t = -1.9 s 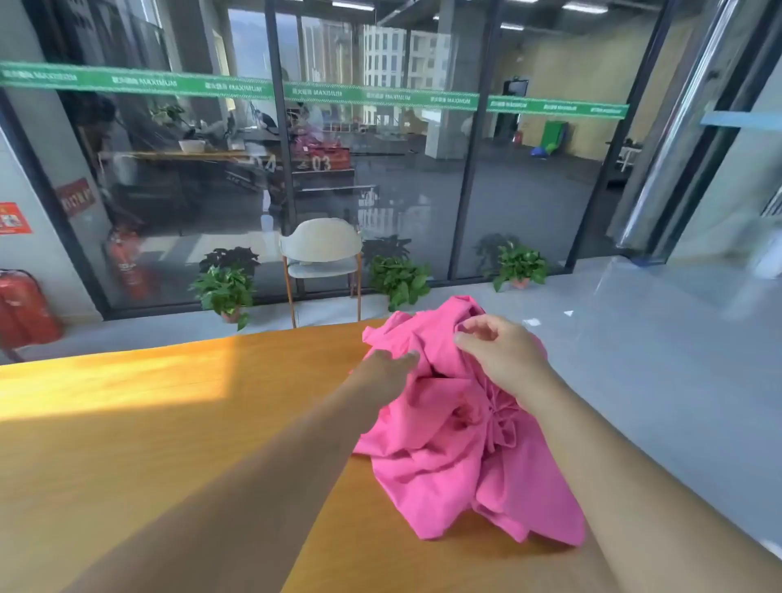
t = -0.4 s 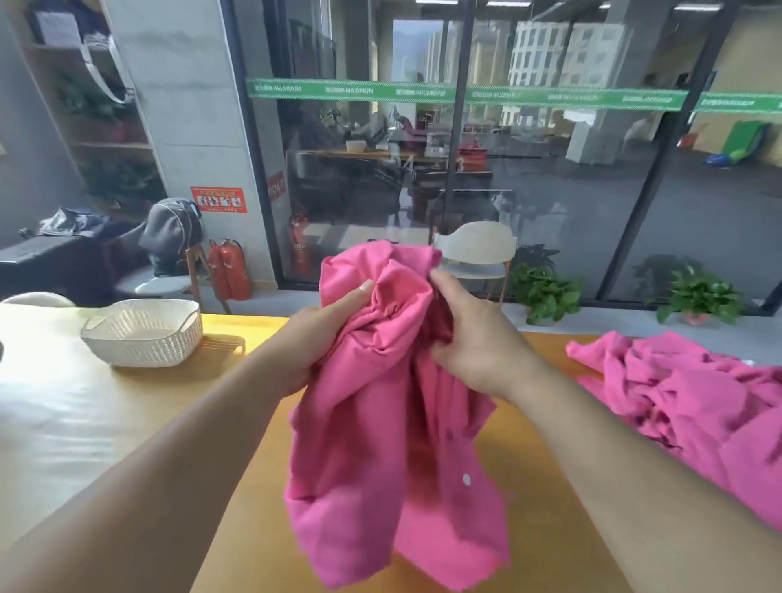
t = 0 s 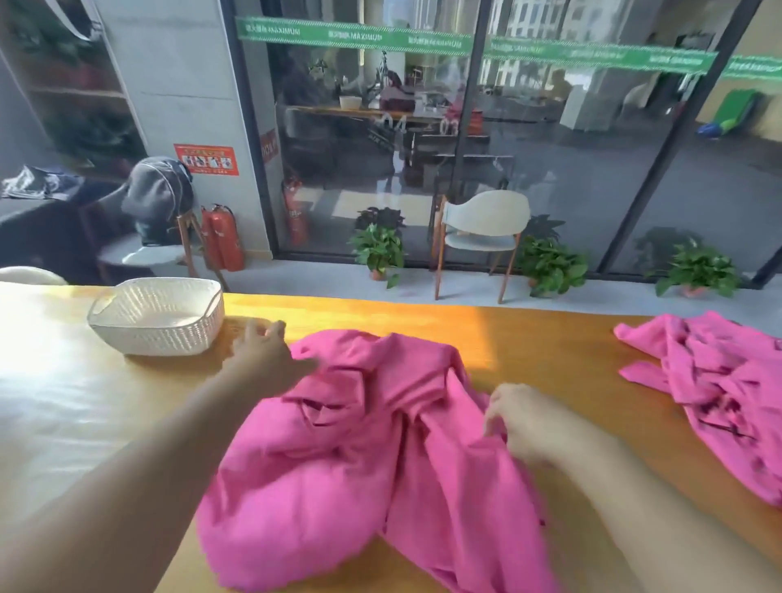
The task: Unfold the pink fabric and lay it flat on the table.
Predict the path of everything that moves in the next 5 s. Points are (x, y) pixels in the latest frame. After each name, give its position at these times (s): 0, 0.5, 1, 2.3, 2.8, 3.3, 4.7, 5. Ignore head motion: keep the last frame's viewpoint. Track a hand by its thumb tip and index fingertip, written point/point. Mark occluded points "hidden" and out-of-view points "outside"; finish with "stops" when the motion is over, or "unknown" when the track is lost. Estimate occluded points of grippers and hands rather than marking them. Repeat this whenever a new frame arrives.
pink fabric sheet: (373, 452) (352, 437) (349, 435) (350, 446) (359, 460) (368, 481) (397, 449) (391, 432)
left hand: (321, 358)/(284, 329) (354, 426)/(328, 377) (324, 436)/(329, 421) (372, 527)/(361, 521) (344, 542)/(336, 537) (331, 496)/(318, 450) (316, 417)/(305, 389) (302, 399)/(292, 403)
right hand: (509, 429)/(479, 431) (440, 432)/(458, 412) (450, 436)/(457, 437) (407, 455)/(413, 430) (413, 568)/(427, 561) (483, 441)/(492, 402) (399, 405)/(403, 383) (446, 368)/(441, 348)

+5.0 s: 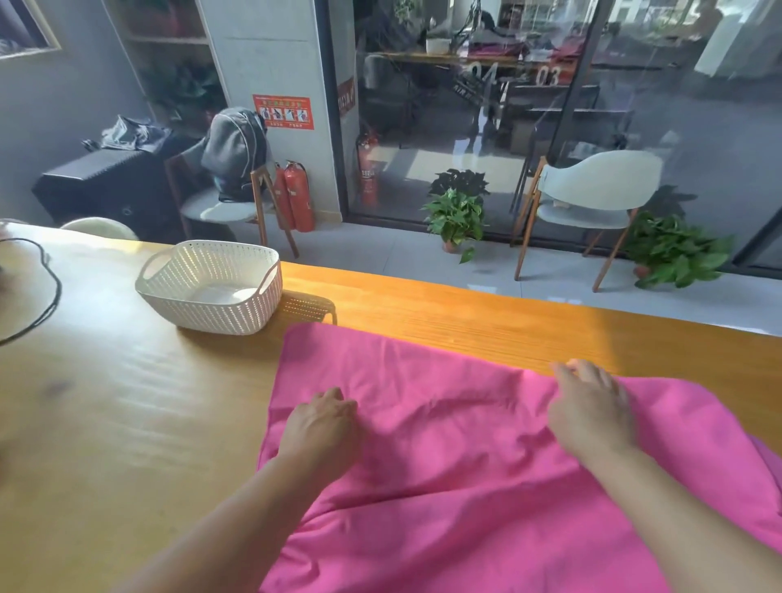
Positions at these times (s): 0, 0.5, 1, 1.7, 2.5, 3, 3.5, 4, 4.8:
pink fabric sheet: (477, 477) (472, 479) (482, 467) (461, 444) (446, 432) (455, 436) (482, 452) (528, 453) (529, 432)
left hand: (364, 414)/(352, 413) (370, 365)/(398, 336) (383, 334)/(384, 336) (373, 367)/(352, 331) (378, 344)/(361, 312) (440, 364)/(434, 327) (504, 391)/(508, 368) (547, 427)/(546, 392) (613, 371)/(600, 388)
right hand: (562, 398)/(553, 365) (554, 511)/(545, 506) (517, 402)/(519, 408) (454, 351)/(453, 359) (417, 347)/(423, 327) (459, 361)/(463, 345) (612, 383)/(644, 402) (715, 334)/(711, 343) (635, 399)/(631, 406)

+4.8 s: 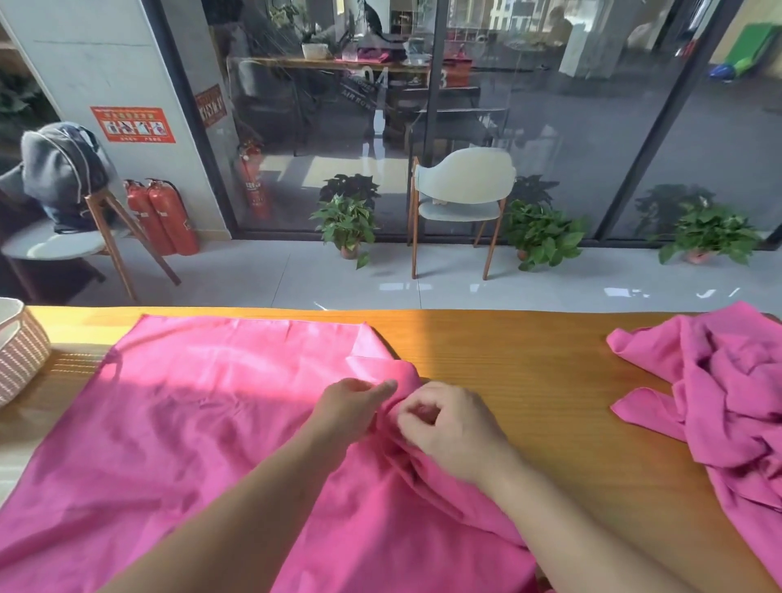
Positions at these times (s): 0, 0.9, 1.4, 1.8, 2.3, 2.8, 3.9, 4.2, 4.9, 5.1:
pink fabric sheet: (293, 477) (321, 463) (346, 467) (366, 455) (354, 451) (351, 443) (329, 507) (338, 523) (345, 553) (364, 552)
left hand: (395, 384)/(385, 405) (391, 400)/(380, 397) (389, 418)/(364, 395) (419, 379)/(403, 346) (343, 356)/(320, 329) (339, 359)/(316, 330) (456, 480)/(441, 424) (514, 552)/(510, 517) (481, 503)/(474, 503) (472, 528)/(471, 481)
right hand: (401, 415)/(399, 423) (551, 333)/(543, 304) (486, 402)/(502, 382) (483, 364)/(487, 338) (451, 340)/(464, 314) (399, 357)/(419, 327) (619, 494)/(601, 469) (567, 575)/(544, 573) outside outside

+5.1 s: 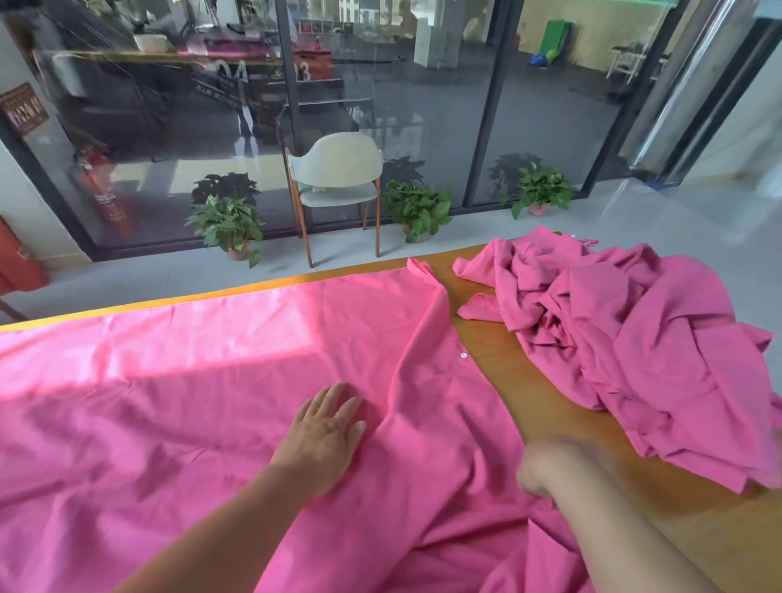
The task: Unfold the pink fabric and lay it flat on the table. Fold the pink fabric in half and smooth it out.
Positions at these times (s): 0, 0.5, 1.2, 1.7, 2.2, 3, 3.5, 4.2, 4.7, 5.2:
pink fabric sheet: (275, 459) (286, 442) (308, 422) (277, 480) outside outside (187, 485) (224, 399) (185, 405) (131, 418)
left hand: (359, 414)/(357, 387) (364, 416)/(347, 371) (344, 345)/(314, 319) (300, 407)/(275, 370) outside outside outside (74, 321)/(77, 315) (45, 408)/(10, 424) (25, 403)/(8, 414)
right hand: (540, 476)/(543, 488) (466, 397)/(478, 368) (397, 320)/(407, 297) (324, 396)/(337, 356) outside (309, 499)/(329, 504) (349, 255)/(351, 258) (298, 289)/(294, 268) (109, 318)/(106, 308) (69, 338)/(66, 336)

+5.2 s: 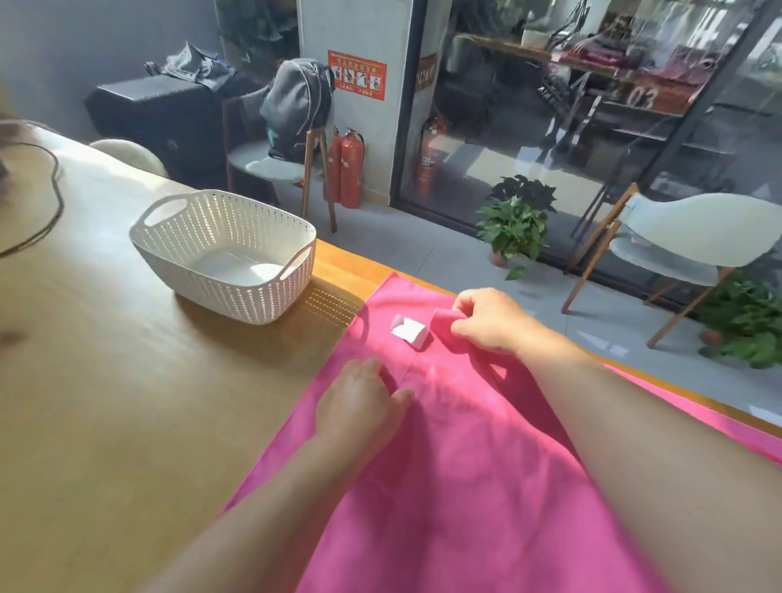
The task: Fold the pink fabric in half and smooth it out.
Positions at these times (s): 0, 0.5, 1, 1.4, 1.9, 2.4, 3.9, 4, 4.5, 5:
pink fabric sheet: (483, 471) (484, 448) (439, 438) (434, 432) (435, 430) (433, 439) (461, 524) (460, 542) (441, 587) outside
left hand: (412, 382)/(389, 378) (390, 340)/(390, 362) (316, 344)/(320, 364) (330, 353)/(324, 370) (318, 353)/(312, 373) (317, 355)/(312, 373) (233, 578)/outside outside outside outside
right hand: (457, 329)/(460, 327) (455, 297)/(448, 271) (402, 281)/(404, 274) (405, 289)/(405, 272) (396, 279)/(397, 275) (391, 277)/(392, 277) (280, 468)/(284, 421) (281, 467)/(284, 418) (277, 470)/(285, 418) outside/(174, 568)

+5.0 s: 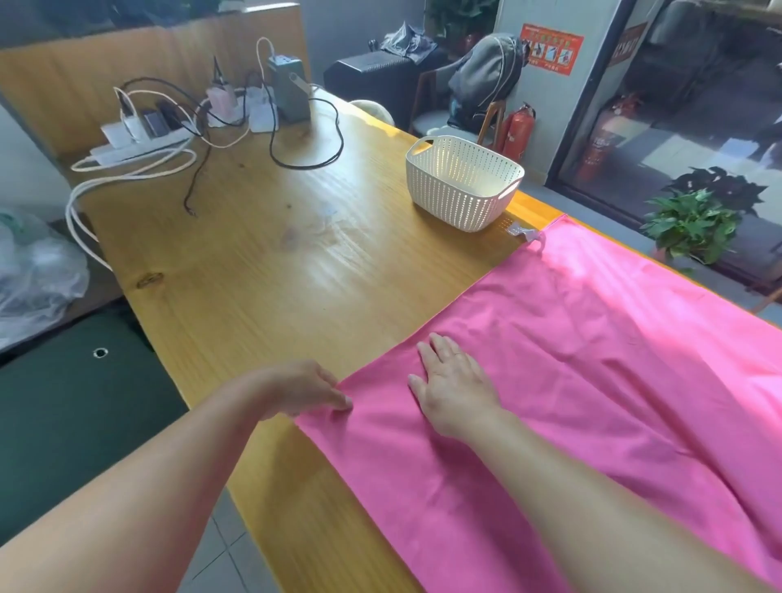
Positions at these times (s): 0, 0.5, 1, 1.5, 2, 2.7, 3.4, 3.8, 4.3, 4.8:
pink fabric sheet: (574, 422) (571, 436) (571, 429) (577, 407) (594, 379) (609, 382) (641, 481) (641, 481) (641, 481) (629, 471)
left hand: (353, 402)/(347, 411) (314, 394)/(320, 389) (436, 416)/(425, 355) (471, 398)/(453, 341) (542, 310)/(530, 270) (556, 289)/(533, 253) (715, 458)/(718, 405) (723, 581)/(726, 509) outside outside
right hand: (413, 369)/(423, 336) (402, 372)/(419, 336) (453, 333)/(468, 302) (470, 320)/(478, 286) (533, 271)/(536, 247) (551, 239)/(559, 221) outside outside outside outside

